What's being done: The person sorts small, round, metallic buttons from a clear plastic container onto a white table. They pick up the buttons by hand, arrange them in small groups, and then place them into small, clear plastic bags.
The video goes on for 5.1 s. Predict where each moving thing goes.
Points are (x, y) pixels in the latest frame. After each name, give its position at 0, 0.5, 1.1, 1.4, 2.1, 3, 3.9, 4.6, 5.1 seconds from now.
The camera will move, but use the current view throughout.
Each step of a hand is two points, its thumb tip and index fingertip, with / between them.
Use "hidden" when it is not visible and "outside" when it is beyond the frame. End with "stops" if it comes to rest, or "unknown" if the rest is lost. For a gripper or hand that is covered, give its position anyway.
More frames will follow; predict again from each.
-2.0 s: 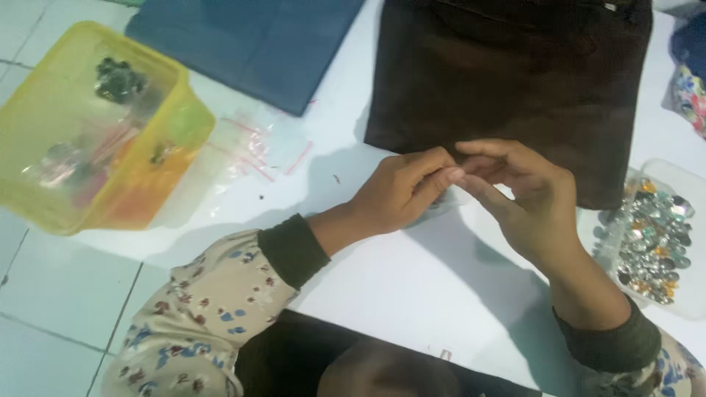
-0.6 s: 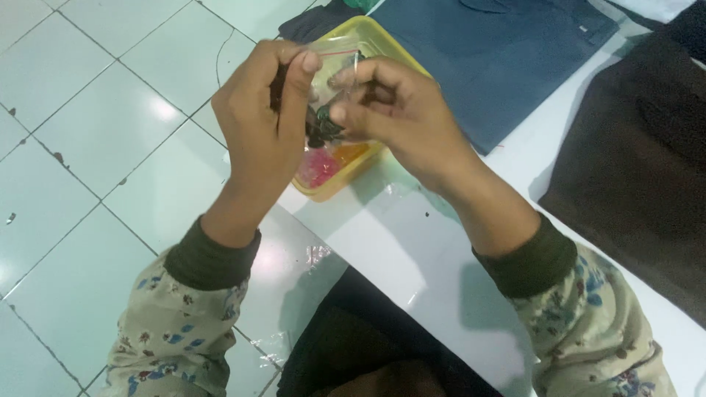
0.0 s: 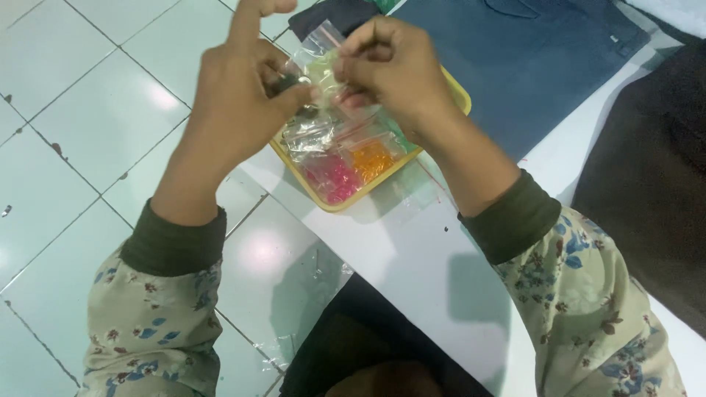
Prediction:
small clear zip bag of dark buttons: (309, 75) (310, 118) (324, 123) (328, 124) (358, 150) hidden hidden hidden hidden
left hand: (315, 95)/(290, 10) (311, 122)/(302, 114) (283, 119)/(293, 133) (288, 112)/(303, 126) (498, 265)/(510, 266) outside outside outside outside
right hand: (331, 66)/(344, 58) (324, 105)/(323, 108) (332, 123)/(334, 116) (331, 129)/(341, 126) (579, 249)/(572, 231) outside outside outside outside

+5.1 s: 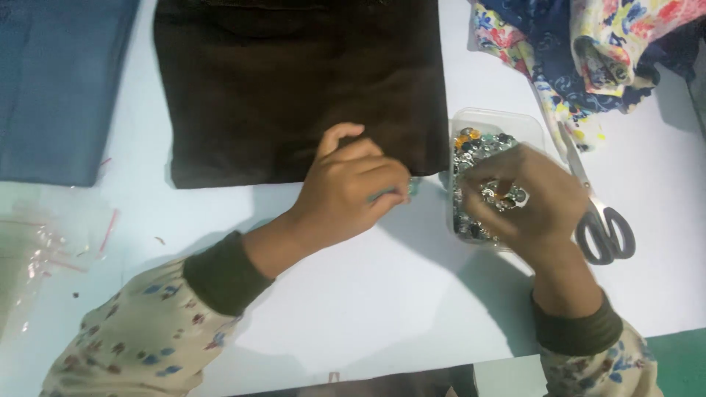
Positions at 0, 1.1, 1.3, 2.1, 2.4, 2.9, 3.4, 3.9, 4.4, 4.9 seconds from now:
silver metallic button: (411, 189) (294, 197) (296, 197) (295, 204) stops
left hand: (404, 183)/(395, 194) (291, 199)/(285, 193) (292, 202)/(284, 198) (443, 211)/(446, 209) (460, 179)/(468, 193) (485, 164)/(479, 163) (484, 152)/(475, 154) stops
right hand: (463, 173)/(473, 180) (310, 196)/(310, 194) (312, 199)/(311, 197) (483, 151)/(476, 146) (512, 164)/(491, 149) (498, 167)/(492, 157) (495, 170)/(488, 160) (471, 176)/(471, 164) (465, 174)/(467, 162) (492, 163)/(487, 151)

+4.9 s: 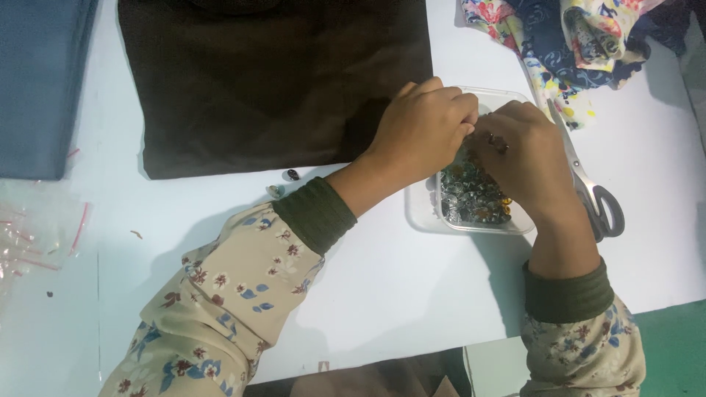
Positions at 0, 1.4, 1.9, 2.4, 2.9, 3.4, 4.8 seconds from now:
dark metallic button: hidden (347, 170) (264, 198) (268, 193) (271, 196) stops
silver metallic button: hidden (397, 209) (299, 187) (296, 189) (293, 190) stops
left hand: (468, 127)/(460, 130) (338, 172)/(340, 164) (247, 203)/(244, 197) (254, 203)/(250, 194) (260, 202)/(262, 199) (423, 185)/(430, 170) (461, 181)/(473, 176)
right hand: (478, 142)/(474, 130) (397, 207)/(384, 208) (288, 196)/(292, 182) (283, 188)/(271, 187) (282, 203)/(273, 204) (477, 128)/(471, 122) (490, 161)/(500, 156)

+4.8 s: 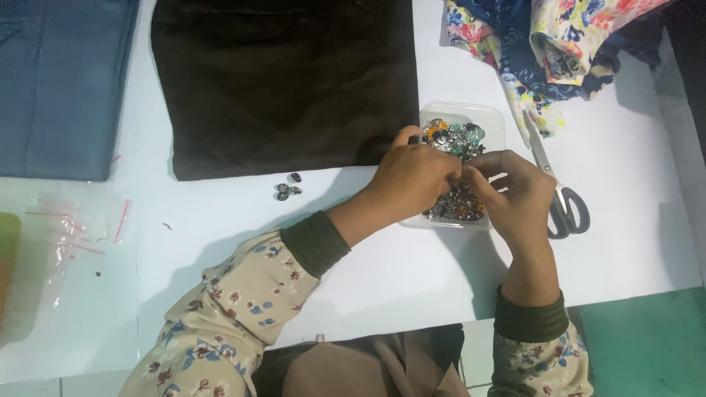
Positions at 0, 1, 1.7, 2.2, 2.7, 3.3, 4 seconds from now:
dark metallic button: hidden (313, 210) (302, 200) (326, 200) (300, 204) stops
left hand: (441, 182)/(452, 178) (276, 226)/(268, 210) (280, 214)/(271, 197) (307, 221)/(305, 216) (430, 195)/(431, 207) (438, 188)/(438, 199) (450, 195)/(449, 182)
right hand: (463, 166)/(472, 162) (303, 217)/(301, 212) (294, 206)/(290, 199) (313, 211)/(307, 203) (475, 182)/(465, 173) (455, 196)/(463, 186) (453, 187)/(471, 178)

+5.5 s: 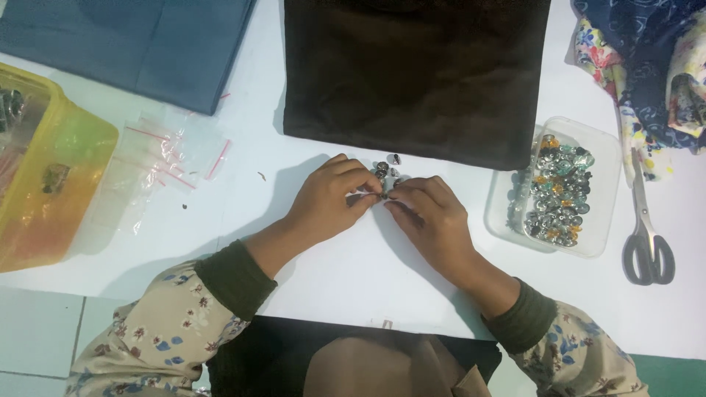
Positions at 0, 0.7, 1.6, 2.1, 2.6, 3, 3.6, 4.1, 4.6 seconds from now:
small clear zip bag with red strip: hidden hidden hidden (120, 205) (219, 178) (357, 126) (376, 146) (369, 156) (363, 173)
left hand: (374, 196)/(376, 192) (315, 201)/(317, 195) (137, 211)/(125, 194) (109, 219)/(109, 207) (192, 188)/(203, 184) (349, 147)/(342, 136) (375, 150)/(377, 145) (370, 154)/(363, 155) (381, 182)/(360, 170)
right hand: (391, 199)/(389, 193) (357, 213)/(351, 213) (145, 192)/(125, 180) (130, 188)/(118, 185) (241, 174)/(237, 156) (369, 130)/(376, 106) (386, 153)/(387, 137) (381, 153)/(381, 144) (379, 163)/(381, 165)

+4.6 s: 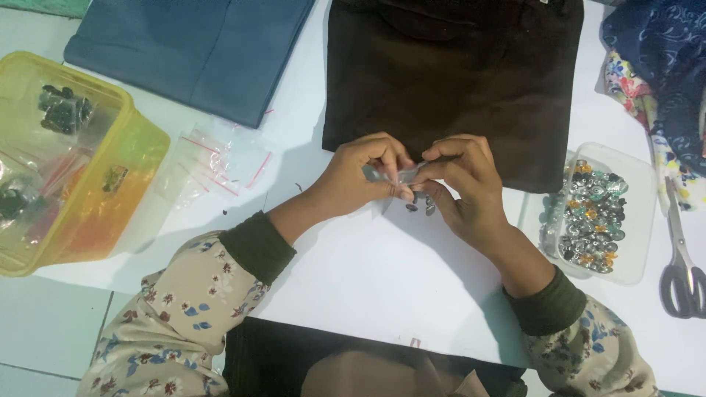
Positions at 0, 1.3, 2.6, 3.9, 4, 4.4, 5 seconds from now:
small clear zip bag with red strip: (398, 185) (396, 187) (385, 168) (384, 158) (386, 158) (388, 159) (420, 206)
left hand: (416, 195)/(395, 182) (405, 217)/(390, 174) (392, 193)/(396, 149) (398, 178)/(394, 136) (399, 178)/(396, 138) (400, 177)/(398, 139) (426, 235)/(434, 186)
right hand: (414, 176)/(417, 178) (396, 221)/(395, 195) (408, 205)/(408, 208) (426, 209)/(429, 199) stops

